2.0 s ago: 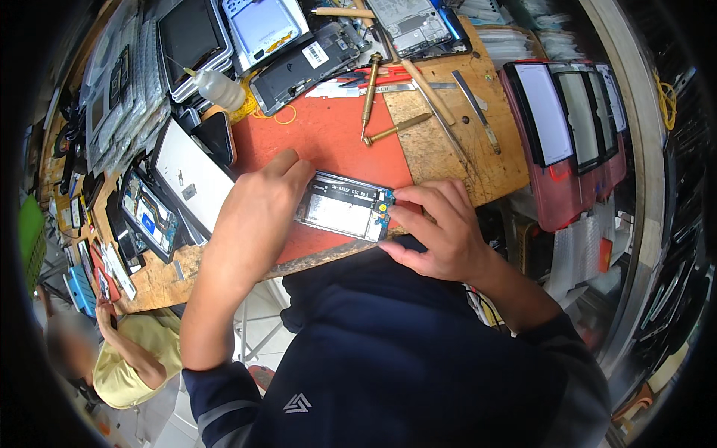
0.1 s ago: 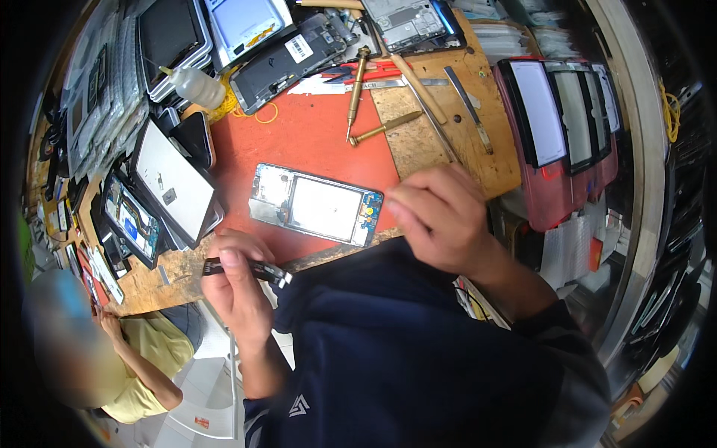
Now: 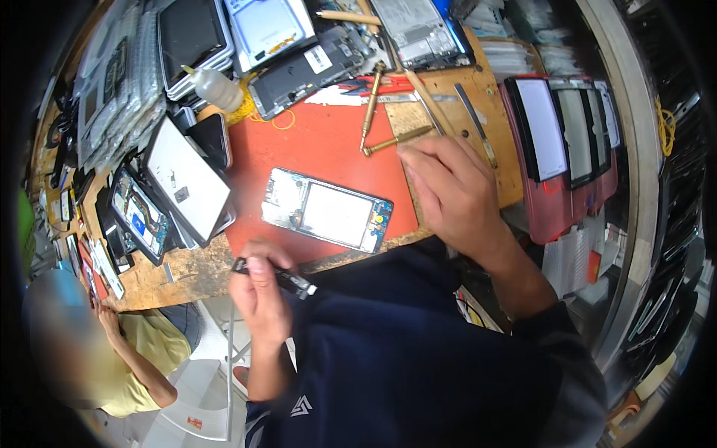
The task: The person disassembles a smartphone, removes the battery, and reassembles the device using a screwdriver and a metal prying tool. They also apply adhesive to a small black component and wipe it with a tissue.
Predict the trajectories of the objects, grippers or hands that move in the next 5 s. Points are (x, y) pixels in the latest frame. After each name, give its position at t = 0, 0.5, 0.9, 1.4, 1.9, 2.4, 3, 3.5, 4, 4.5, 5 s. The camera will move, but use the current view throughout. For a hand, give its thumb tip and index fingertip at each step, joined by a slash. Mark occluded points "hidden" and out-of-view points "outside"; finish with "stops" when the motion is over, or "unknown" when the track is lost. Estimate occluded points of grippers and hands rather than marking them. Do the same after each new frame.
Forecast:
open phone chassis with blue circuit board: (327, 211) (327, 211) (327, 211) (327, 211) (327, 211) (285, 196) (278, 210) stops
black flex ribbon cable: (276, 277) (299, 220) (360, 168) (446, 107) (269, 223) (283, 233) (298, 244) (379, 201) (366, 224) stops
black phone screen with silver backing: (414, 25) (414, 25) (414, 25) (414, 25) (407, 18) (436, 82) (348, 198) (348, 198) (340, 188) stops
left hand: (251, 253)/(282, 260) (311, 212)/(290, 194) (310, 203)/(296, 168) (350, 257)/(362, 212) (271, 220)/(283, 216) (351, 236)/(349, 230) (299, 246)/(284, 225) (347, 225)/(336, 205) (366, 261)/(374, 245) (358, 261)/(373, 245) (358, 261)/(373, 242)
right hand: (411, 175)/(404, 159) (344, 219)/(351, 213) (377, 206)/(386, 217) (444, 138)/(435, 152) (433, 49)/(454, 45) (492, 57)/(488, 40) (347, 142)/(349, 134) (389, 230)/(397, 225) (381, 229)/(384, 224) stops

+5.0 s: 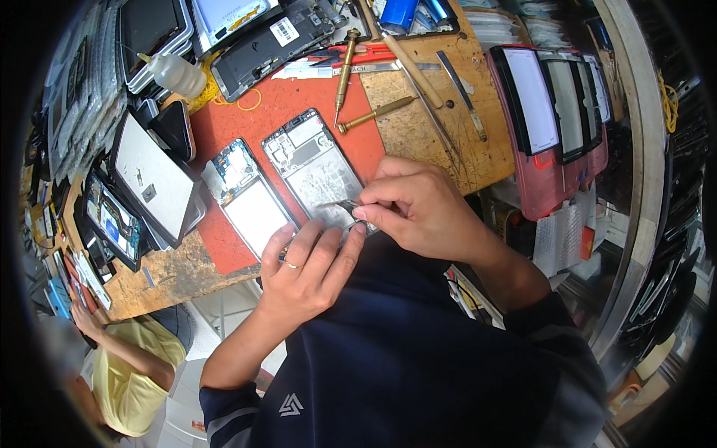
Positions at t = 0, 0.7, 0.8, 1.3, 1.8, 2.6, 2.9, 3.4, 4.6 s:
open phone chassis with blue circuit board: (250, 199) (250, 199) (250, 199) (250, 199) (256, 206) (291, 201) stops
black flex ribbon cable: (346, 206) (342, 187) (343, 190) (337, 202) (404, 118) (305, 188) (303, 187) (301, 186) (302, 179)
black phone screen with silver backing: (315, 170) (321, 182) (328, 201) (337, 233) (432, 157) (375, 187) (367, 189) (363, 196) (356, 188)
left hand: (341, 248)/(355, 227) (345, 252)/(355, 232) (340, 260)/(347, 248) (334, 289)/(324, 275) (276, 272)/(293, 218) (280, 234)/(275, 216) (295, 230)/(283, 201) (298, 229)/(283, 195) (300, 225)/(281, 184)
right hand: (362, 212)/(366, 206) (373, 219)/(356, 182) (375, 240)/(352, 189) (349, 236)/(312, 159) (443, 155)/(413, 88) (342, 209)/(329, 187) (338, 211)/(328, 186) (336, 219)/(325, 188) (311, 177)/(345, 155)

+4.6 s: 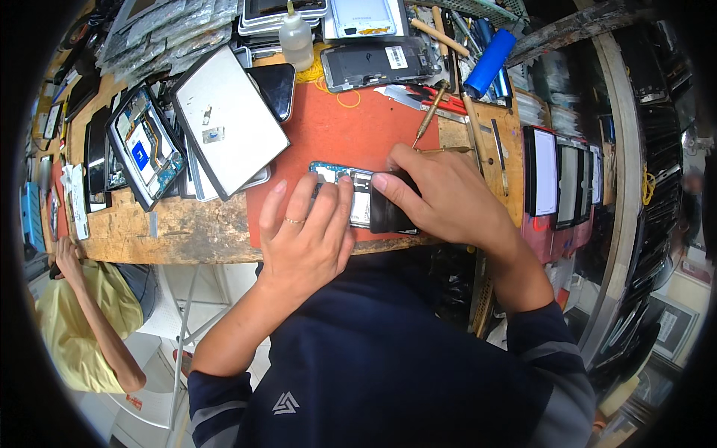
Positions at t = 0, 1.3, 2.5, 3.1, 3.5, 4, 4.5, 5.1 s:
open phone chassis with blue circuit board: (361, 197) (361, 197) (361, 197) (350, 219) stops
black flex ribbon cable: (361, 184) (360, 189) (346, 185) (333, 200) stops
left hand: (341, 224)/(341, 181) (339, 224)/(341, 191) (311, 239)/(327, 211) (321, 255)/(324, 216) (330, 250)/(327, 223) (330, 249)/(331, 224) (321, 243)/(333, 228) (330, 252)/(331, 229)
right hand: (379, 183)/(405, 176) (351, 171)/(354, 162) (369, 295)/(374, 289) (356, 286)/(354, 282) (348, 274)/(337, 257) (354, 256)/(344, 253) (356, 255)/(351, 252) (352, 259)/(351, 251)

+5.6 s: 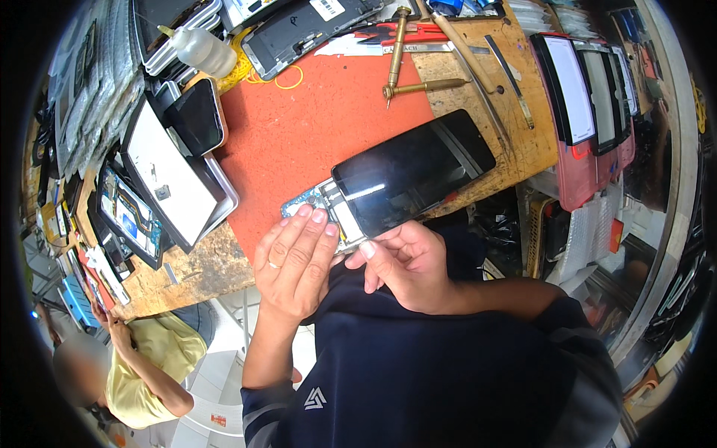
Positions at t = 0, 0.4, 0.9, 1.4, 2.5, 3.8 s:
open phone chassis with blue circuit board: (341, 213) (341, 213) (341, 212) (340, 212) (340, 210) (324, 219)
black flex ribbon cable: (332, 193) (332, 194) (332, 192) (332, 192) (331, 191) (313, 198)
left hand: (334, 247)/(332, 226) (335, 247)/(333, 227) (326, 244)/(331, 226) (327, 245)/(331, 226) (332, 247)/(330, 225) (323, 249)/(316, 225)
right hand: (366, 250)/(361, 240) (367, 250)/(362, 243) (365, 250)/(360, 242) (365, 250)/(361, 241) (365, 249)/(360, 242) (349, 252)/(348, 245)

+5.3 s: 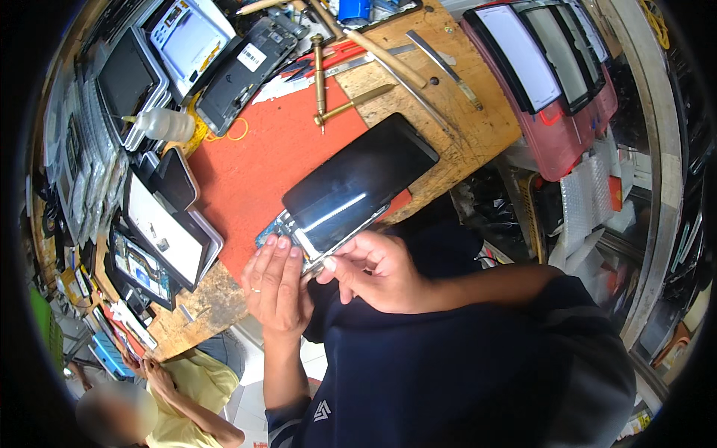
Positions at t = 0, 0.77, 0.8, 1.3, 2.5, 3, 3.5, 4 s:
open phone chassis with blue circuit board: (300, 237) (299, 237) (300, 236) (310, 231) (289, 239) (289, 239) (305, 230) (327, 210)
black flex ribbon cable: (289, 221) (288, 221) (289, 220) (300, 217) hidden hidden (294, 217) (330, 190)
black phone screen with silver backing: (360, 183) (356, 179) (357, 179) (377, 174) (342, 192) (342, 192) (363, 200) (394, 85)
left hand: (305, 266)/(296, 248) (307, 264)/(295, 245) (306, 264)/(294, 245) (312, 270)/(295, 252) (288, 259)/(285, 257) (282, 263)/(276, 262) (317, 265)/(305, 235) (356, 253)/(325, 213)
right hand: (331, 267)/(328, 259) (332, 262)/(328, 256) (331, 262)/(328, 256) (374, 266)/(371, 262) (375, 185)/(376, 175) (370, 226)/(369, 214) (379, 224)/(308, 195) (403, 147)/(364, 54)

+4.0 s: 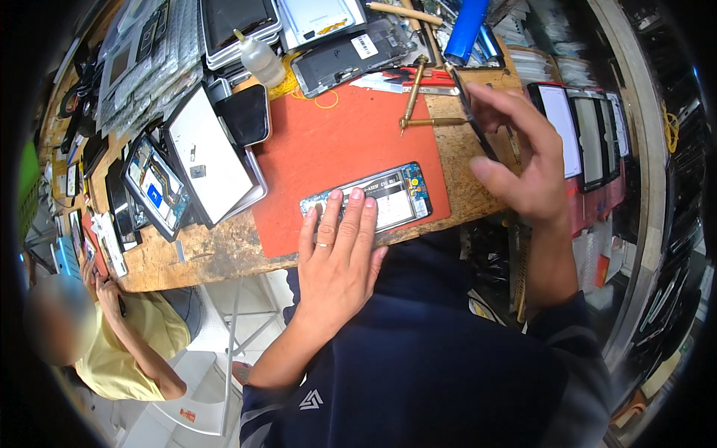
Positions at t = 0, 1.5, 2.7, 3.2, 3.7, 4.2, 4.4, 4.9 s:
open phone chassis with blue circuit board: (367, 203) (351, 187) outside outside stops
black flex ribbon cable: (376, 187) (374, 191) outside outside stops
black phone screen with silver backing: (476, 121) (445, 120) (445, 120) (449, 121) (390, 188) (354, 181) stops
metal tweezers: (485, 140) (485, 140) (485, 140) (485, 140) (485, 140) (485, 140) (482, 146) (499, 133)
left hand: (377, 250)/(366, 205) (378, 256)/(391, 232) (330, 223)/(331, 211) (334, 223)/(336, 213) (361, 229)/(329, 169) (354, 215)/(349, 179) (360, 217)/(346, 155) (377, 217)/(357, 154)
right hand: (469, 169)/(469, 90) (419, 235)/(410, 221) outside (455, 149)/(447, 89) (378, 208)/(376, 180) (464, 101)/(463, 88) (452, 104)/(456, 93) (481, 147)/(484, 139)

